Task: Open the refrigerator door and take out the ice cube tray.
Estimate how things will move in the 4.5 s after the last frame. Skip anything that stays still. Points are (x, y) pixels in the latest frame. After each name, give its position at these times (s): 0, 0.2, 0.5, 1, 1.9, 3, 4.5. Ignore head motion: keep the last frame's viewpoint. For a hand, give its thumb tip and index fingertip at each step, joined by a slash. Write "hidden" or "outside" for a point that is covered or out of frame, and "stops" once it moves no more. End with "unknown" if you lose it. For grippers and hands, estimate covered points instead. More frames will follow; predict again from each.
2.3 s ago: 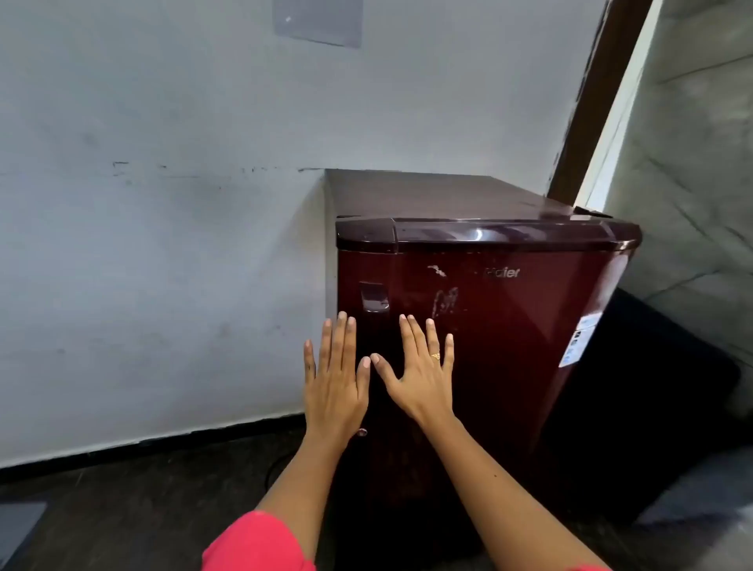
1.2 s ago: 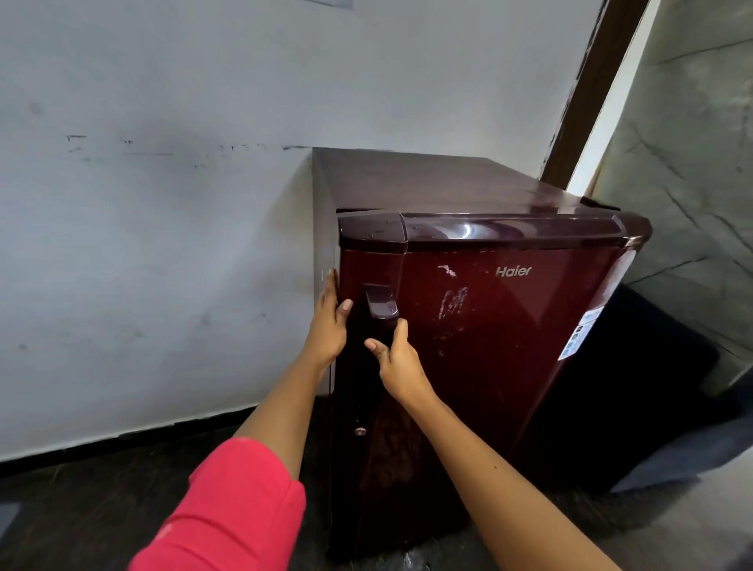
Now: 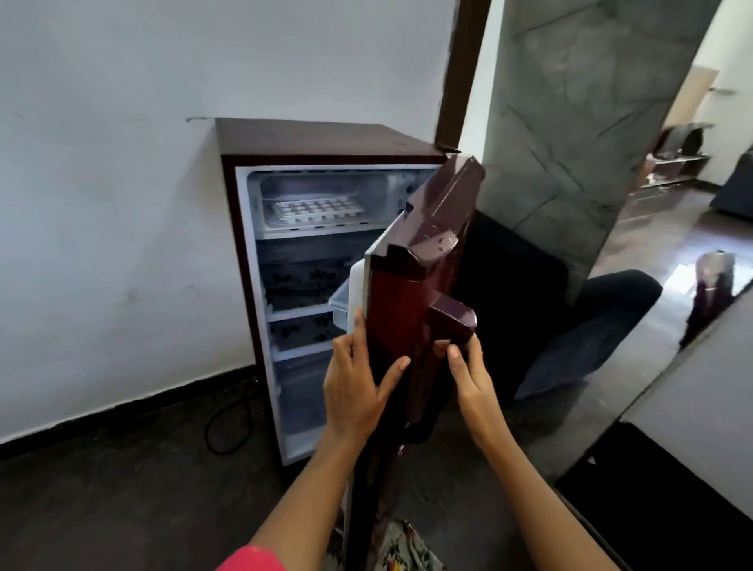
maroon refrigerator door: (412, 341) (445, 350) (474, 357) (489, 357) (511, 353) stops
left hand: (404, 351)/(357, 307) (455, 372)/(423, 327) (490, 369)/(489, 330) (554, 379)/(549, 333) (476, 351)/(464, 306) (319, 253)/(300, 235) (309, 223)/(284, 206)
right hand: (447, 343)/(450, 321) (515, 352)/(522, 328) (593, 377)/(626, 357) (613, 373)/(690, 342) (523, 338)/(560, 298) (341, 259)/(354, 240) (342, 223)/(368, 206)

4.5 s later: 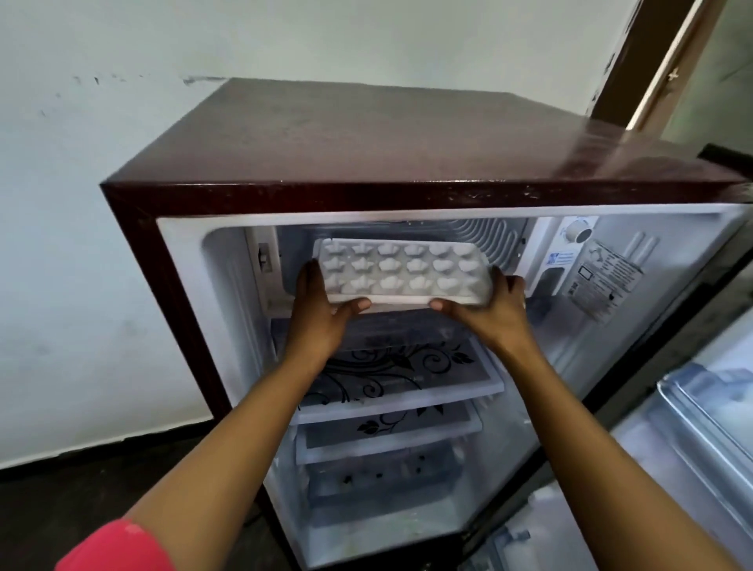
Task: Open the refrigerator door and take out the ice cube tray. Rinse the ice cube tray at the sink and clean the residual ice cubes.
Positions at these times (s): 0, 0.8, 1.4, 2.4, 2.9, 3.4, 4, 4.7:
white ice cube tray: (402, 272) (456, 569) outside hidden hidden hidden hidden hidden
left hand: (365, 296)/(321, 254) outside/(325, 495) unknown
right hand: (432, 302)/(484, 261) outside/(646, 568) unknown

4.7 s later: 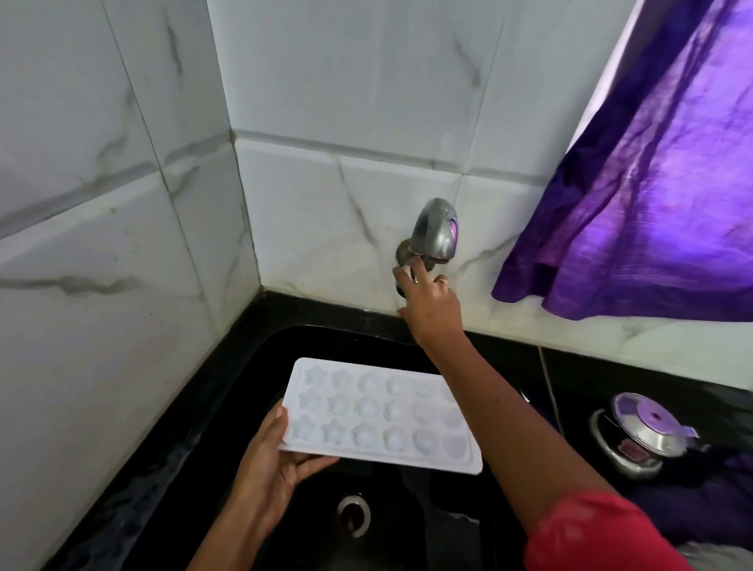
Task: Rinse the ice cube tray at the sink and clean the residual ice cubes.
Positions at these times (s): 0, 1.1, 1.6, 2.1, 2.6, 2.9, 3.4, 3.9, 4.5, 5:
white ice cube tray: (381, 414) (418, 422) (401, 418) (377, 430) (388, 414) (372, 414) (335, 423) (344, 438) (418, 419) (426, 388)
left hand: (288, 404)/(307, 391) (335, 413)/(353, 401) (320, 413)/(337, 405) (305, 396)/(331, 409) (337, 412)/(356, 407) (312, 406)/(330, 414) (257, 429)/(281, 434) (269, 456)/(283, 425) (354, 436)/(364, 400) (347, 386)/(367, 378)
right hand: (406, 314)/(401, 272) (332, 416)/(342, 379) (323, 449)/(330, 418) (389, 392)/(379, 387) (315, 422)/(316, 384) (382, 373)/(400, 345) (405, 405)/(393, 373) (426, 419)/(416, 411) (496, 415)/(490, 399) (497, 378)/(492, 363)

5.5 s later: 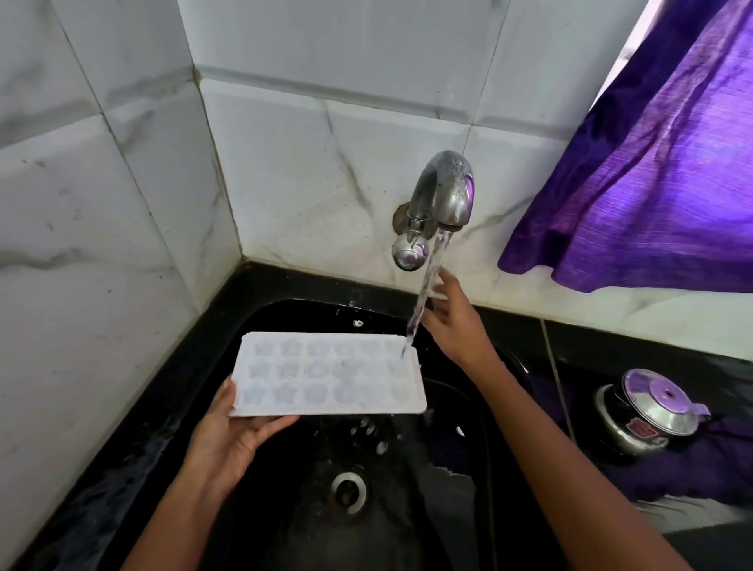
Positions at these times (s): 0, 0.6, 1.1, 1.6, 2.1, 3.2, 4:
white ice cube tray: (329, 374) (428, 417) (428, 400) (388, 388) (369, 399) stops
left hand: (236, 377)/(256, 368) (342, 399)/(363, 394) (343, 391)/(360, 380) (298, 385)/(317, 370) (286, 391)/(306, 384) (270, 378)/(278, 355) (273, 374)/(283, 351)
right hand: (417, 307)/(432, 269) (409, 255)/(402, 230) (403, 271)/(409, 245) (454, 324)/(463, 314) (453, 396)/(456, 371) (466, 388)/(437, 360) (458, 383)/(435, 363)

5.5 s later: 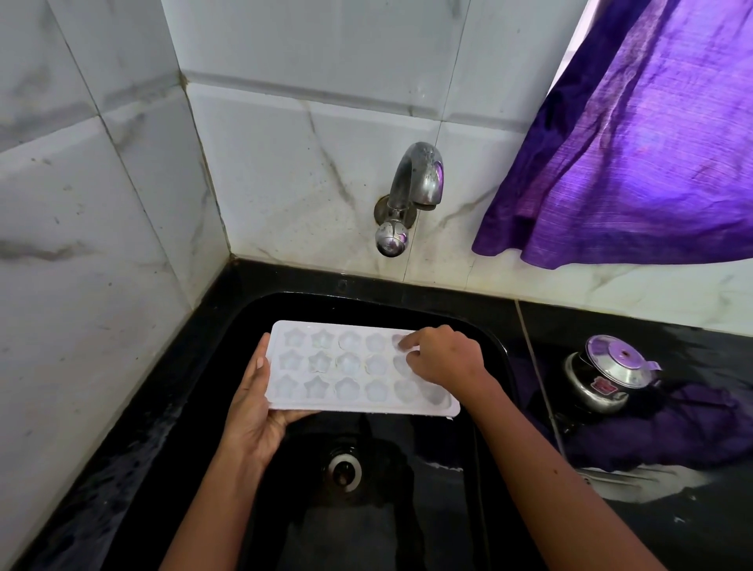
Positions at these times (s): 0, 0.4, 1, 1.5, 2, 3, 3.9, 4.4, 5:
white ice cube tray: (361, 369) (364, 370) (364, 369) (368, 372) (370, 374) (376, 375) stops
left hand: (267, 351)/(274, 332) (271, 351)/(279, 332) (270, 351)/(276, 332) (281, 353)/(281, 332) (278, 357)/(281, 335) (285, 360)/(287, 338) stops
right hand: (415, 345)/(397, 338) (417, 344)/(402, 347) (417, 343)/(400, 344) (391, 342)/(372, 342) (393, 343)/(374, 343) (374, 350)/(356, 344) (359, 344)/(338, 339) (351, 342)/(334, 340) (335, 337)/(320, 328)

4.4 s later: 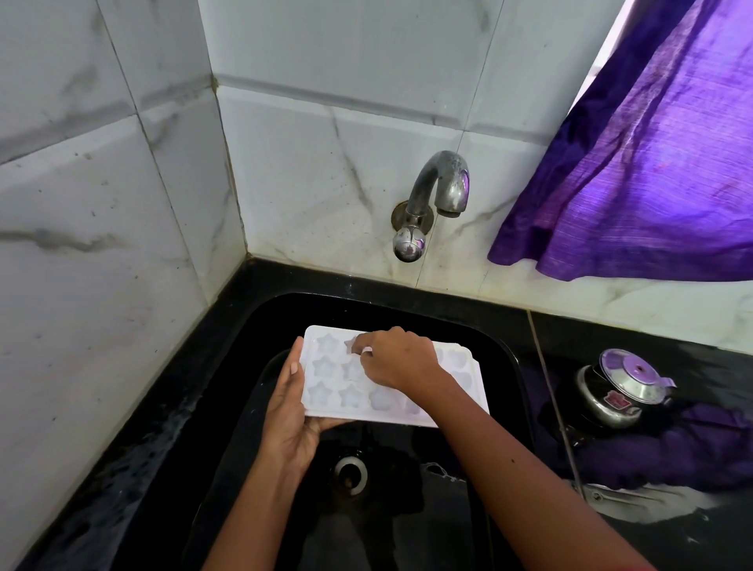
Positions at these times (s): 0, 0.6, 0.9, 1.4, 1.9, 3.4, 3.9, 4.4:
white ice cube tray: (393, 377) (392, 377) (392, 379) (389, 374) (371, 368) stops
left hand: (304, 358)/(308, 338) (302, 358)/(308, 339) (302, 359)/(311, 345) (296, 356)/(304, 338) (278, 352)/(280, 333) stops
right hand: (366, 345)/(348, 342) (351, 338)/(336, 329) (337, 350)/(316, 337) (330, 344)/(312, 331) (434, 361)/(409, 350) (449, 364)/(423, 359) (424, 371)/(403, 364) (423, 368)/(400, 356)

